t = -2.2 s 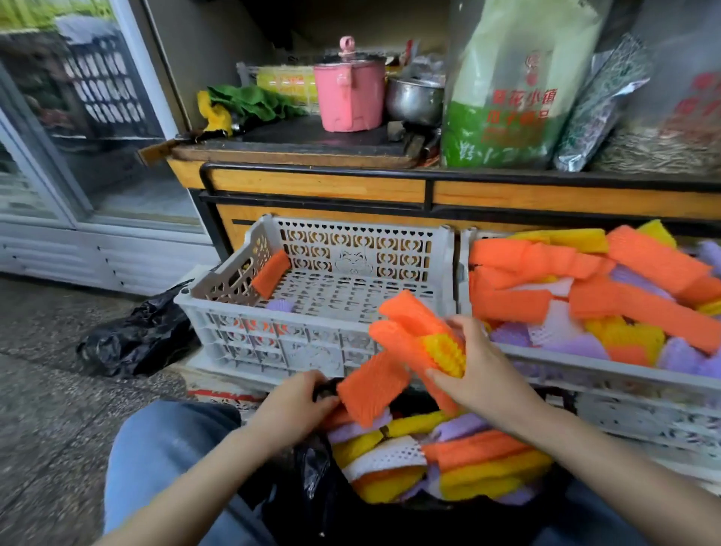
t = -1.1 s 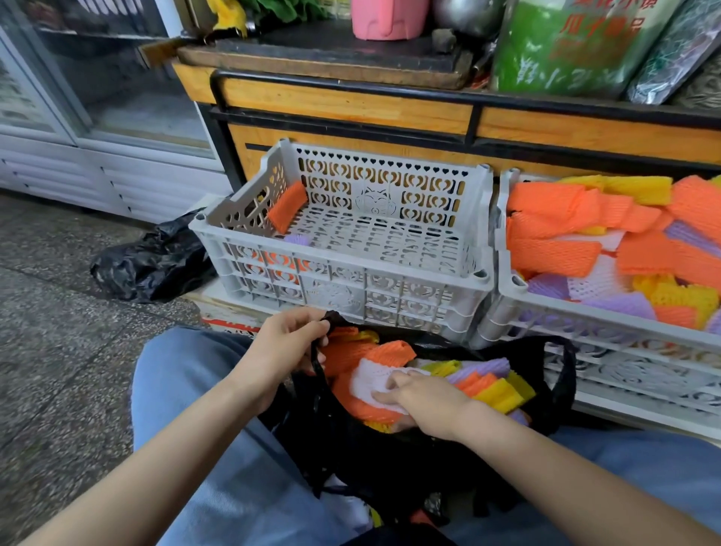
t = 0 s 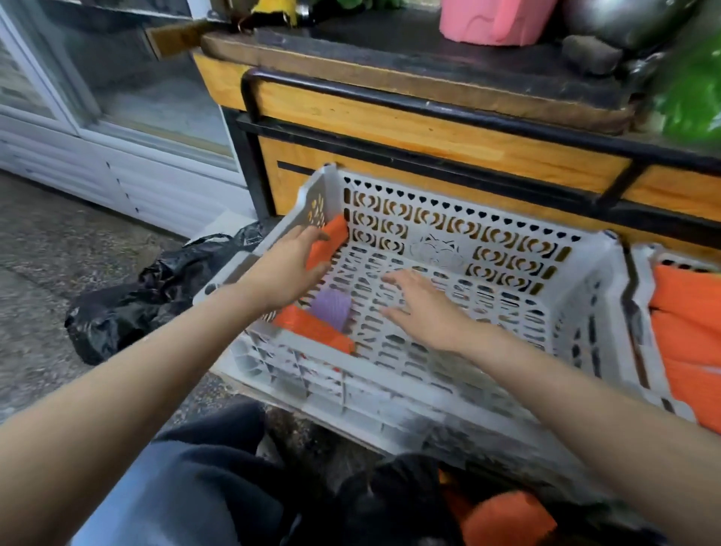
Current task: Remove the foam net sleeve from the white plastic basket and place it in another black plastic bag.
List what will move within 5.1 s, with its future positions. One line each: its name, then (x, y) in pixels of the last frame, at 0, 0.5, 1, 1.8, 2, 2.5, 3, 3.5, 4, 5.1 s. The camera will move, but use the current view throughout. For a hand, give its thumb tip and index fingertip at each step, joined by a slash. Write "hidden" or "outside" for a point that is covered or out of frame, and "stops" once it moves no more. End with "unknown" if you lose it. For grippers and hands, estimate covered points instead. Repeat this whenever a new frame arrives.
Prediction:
black plastic bag: (411, 507) (411, 507) (411, 507) (411, 507) (411, 507) outside outside outside outside outside
orange foam net sleeve: (328, 240) (333, 243) (342, 235) (488, 249) (605, 308) (638, 443) outside outside outside outside
purple foam net sleeve: (330, 307) (322, 315) (353, 309) (559, 250) (682, 291) outside outside (497, 542) (509, 515) (562, 516)
orange foam net sleeve: (314, 329) (314, 329) (314, 329) (526, 294) (669, 376) outside outside outside outside hidden
stack of orange foam sleeves: (689, 366) (689, 366) (689, 366) (689, 366) (689, 366) (689, 366) (689, 366) (689, 366) (689, 366) (703, 375)
left hand: (328, 258)/(327, 233) (327, 259)/(330, 228) (327, 243)/(324, 236) (495, 272)/(491, 226) (632, 374)/(617, 297) (497, 534)/(481, 446) (407, 501)/outside (426, 514)/outside (434, 512)/(443, 534) outside
right hand: (377, 305)/(379, 273) (311, 346)/(329, 297) (347, 341)/(356, 299) (531, 248)/(516, 242) (612, 304)/(592, 289) (685, 482)/outside outside outside/(518, 544) outside/(543, 524) outside

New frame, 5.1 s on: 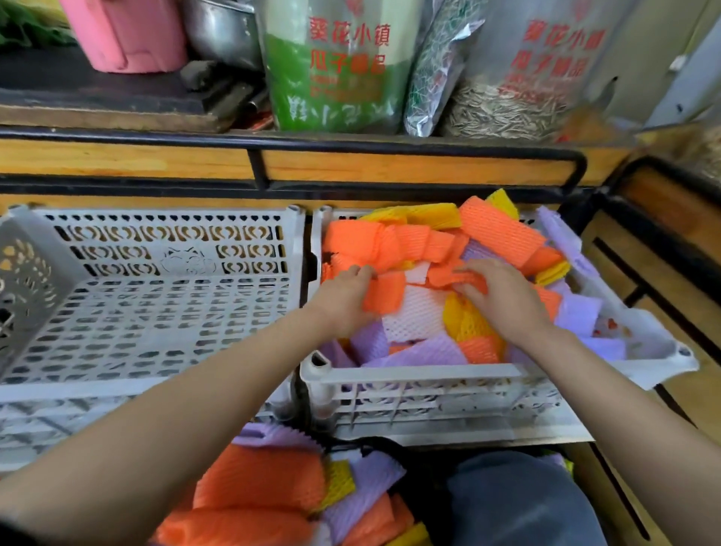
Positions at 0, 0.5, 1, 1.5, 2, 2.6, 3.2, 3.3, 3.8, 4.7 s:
stack of orange foam sleeves: (377, 290) (389, 263) (279, 272) (279, 279) (311, 266) (310, 265) (282, 275) (283, 275) (291, 271) (279, 452)
left hand: (379, 308)/(373, 276) (363, 230)/(381, 247) (276, 267)/(267, 254) (274, 269)/(266, 260) (310, 234)/(321, 242) (303, 236)/(319, 246) (289, 265)/(260, 254) (288, 265)/(260, 255) (299, 264)/(266, 252) (325, 490)/(265, 405)
right hand: (458, 282)/(457, 264) (399, 304)/(394, 279) (371, 243)/(399, 204) (357, 252)/(372, 232) (351, 302)/(340, 278) (313, 283)/(311, 257) (394, 261)/(429, 214) (397, 264)/(430, 226) (427, 225)/(456, 208) outside/(305, 441)

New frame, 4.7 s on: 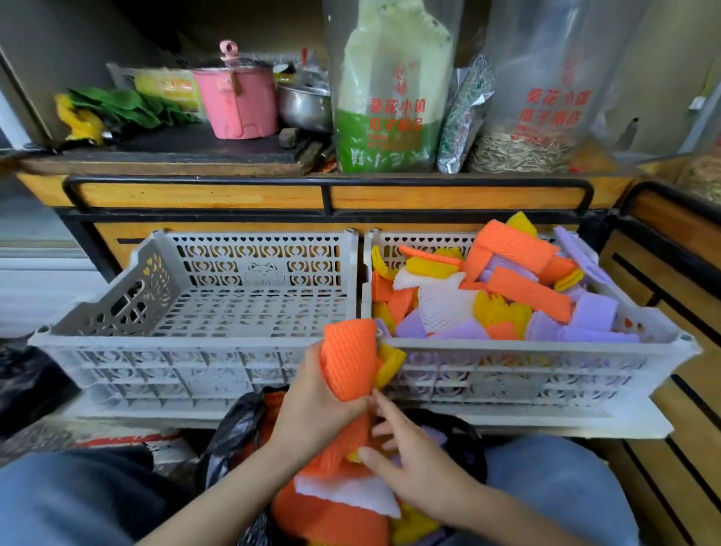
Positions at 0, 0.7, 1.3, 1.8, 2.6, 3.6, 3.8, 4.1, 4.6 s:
black plastic bag: (338, 478) (328, 506) (334, 497) (402, 412) stops
stack of orange foam sleeves: (347, 388) (371, 448) (375, 450) (388, 430) stops
bunch of multicolored foam sleeves: hidden hidden hidden (436, 296) (429, 291) (431, 276) (421, 277) (419, 278) (419, 264)
left hand: (383, 401)/(339, 350) (395, 500)/(390, 433) (399, 468)/(393, 428) (429, 298)/(424, 277) (416, 282)/(412, 278) (441, 261)/(436, 245) (428, 260)/(418, 247) (421, 258)/(411, 251) (427, 258)/(410, 245)
right hand: (350, 448)/(366, 379) (443, 409)/(452, 430) (445, 405)/(448, 394) (480, 316)/(489, 288) (474, 327)/(472, 292) (484, 239)/(490, 227) (525, 300)/(546, 277) (521, 262)/(527, 254) (443, 266)/(444, 258)

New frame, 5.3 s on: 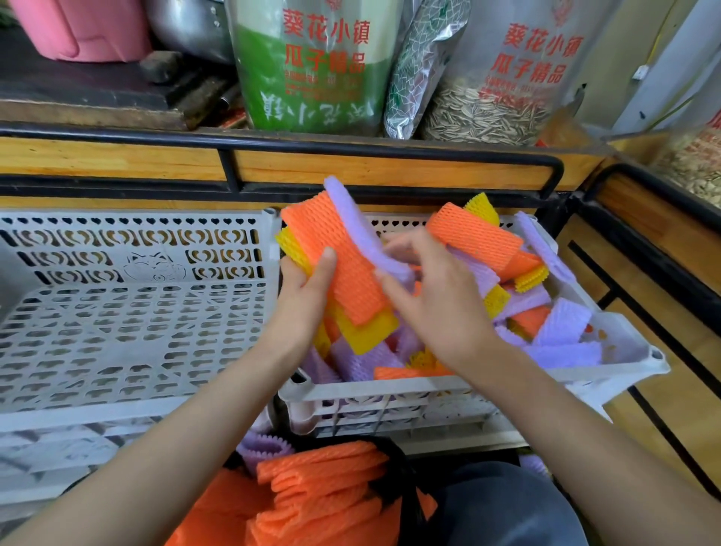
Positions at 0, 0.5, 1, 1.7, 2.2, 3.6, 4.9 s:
black plastic bag: (332, 495) (332, 495) (332, 495) (332, 495) (332, 495) outside (295, 500)
bunch of multicolored foam sleeves: (344, 261) (262, 262) (219, 276) (166, 326) (199, 418) outside (206, 532)
left hand: (337, 241)/(325, 246) (267, 258)/(243, 240) (216, 270)/(194, 254) (98, 371)/(100, 317) outside/(39, 541) outside (311, 246)/(311, 231)
right hand: (375, 276)/(377, 256) (359, 291)/(362, 247) (372, 246)/(378, 227) (102, 414)/(184, 278) (145, 523)/(194, 395) outside/(157, 540) (398, 258)/(409, 249)

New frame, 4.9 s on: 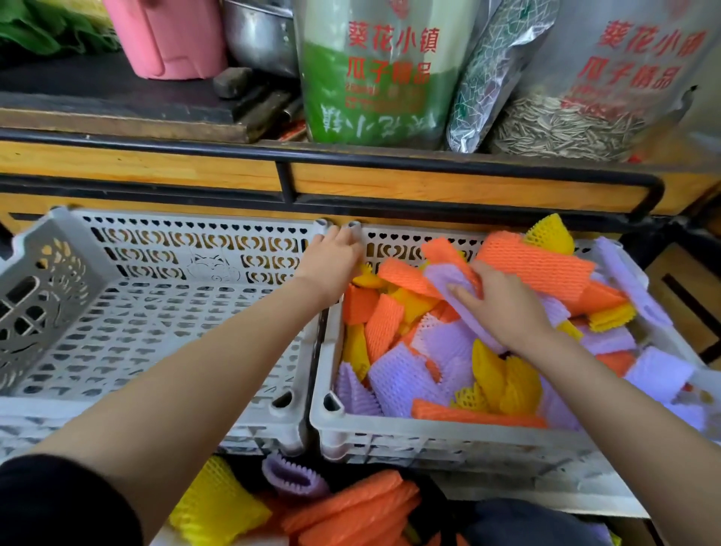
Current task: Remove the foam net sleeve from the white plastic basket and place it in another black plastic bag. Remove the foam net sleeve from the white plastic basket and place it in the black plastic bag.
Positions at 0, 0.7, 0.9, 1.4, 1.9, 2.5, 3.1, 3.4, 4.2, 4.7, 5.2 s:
black plastic bag: (327, 507) (327, 507) (327, 507) (299, 542) (325, 525) outside (296, 521) (280, 523) outside (260, 543) outside
bunch of yellow, purple and orange foam sleeves: (456, 287) hidden hidden outside outside hidden hidden hidden hidden hidden hidden
left hand: (358, 261)/(360, 245) (359, 336)/(351, 304) (288, 418)/(286, 385) outside outside outside outside outside outside outside outside
right hand: (450, 281)/(463, 271) (359, 269)/(346, 291) (328, 336)/(347, 315) outside/(241, 536) outside/(278, 525) outside/(319, 545) outside outside outside outside outside

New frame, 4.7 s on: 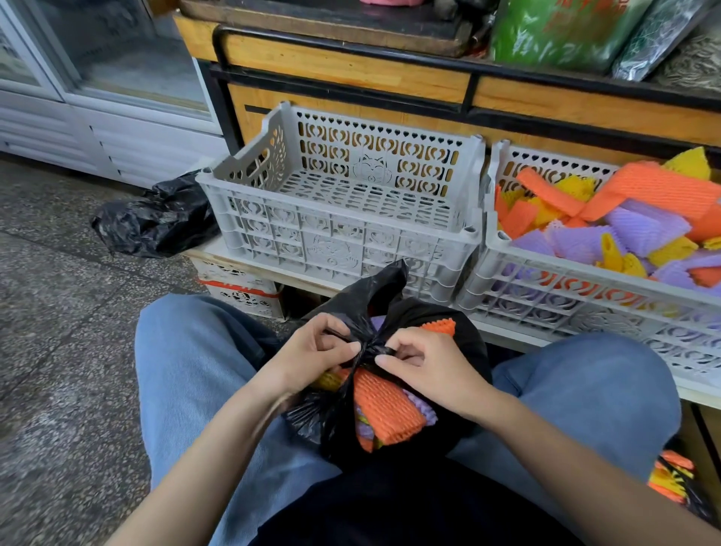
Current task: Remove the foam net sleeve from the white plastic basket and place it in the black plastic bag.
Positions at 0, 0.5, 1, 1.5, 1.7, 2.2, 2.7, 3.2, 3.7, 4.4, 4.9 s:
black plastic bag: (377, 371) (345, 357) (238, 307) (172, 317) (173, 327) (186, 317) (219, 313) (220, 307) (175, 334) (212, 334) (254, 285)
left hand: (356, 347)/(353, 339) (299, 307)/(310, 318) (210, 211)/(220, 218) (171, 267)/(181, 266) (195, 283)/(201, 284) (228, 293)/(231, 292) (254, 280)/(255, 283) (186, 265)/(194, 269) (194, 347)/(191, 356) (211, 369)/(208, 354) (411, 221)/(408, 217)
right hand: (377, 359)/(384, 363) (358, 325)/(370, 334) (245, 235)/(230, 217) (195, 270)/(178, 257) (212, 284)/(196, 274) (232, 295)/(228, 299) (265, 284)/(274, 291) (210, 275)/(228, 273) (210, 322)/(213, 315) (265, 286)/(259, 279) (516, 192)/(509, 182)

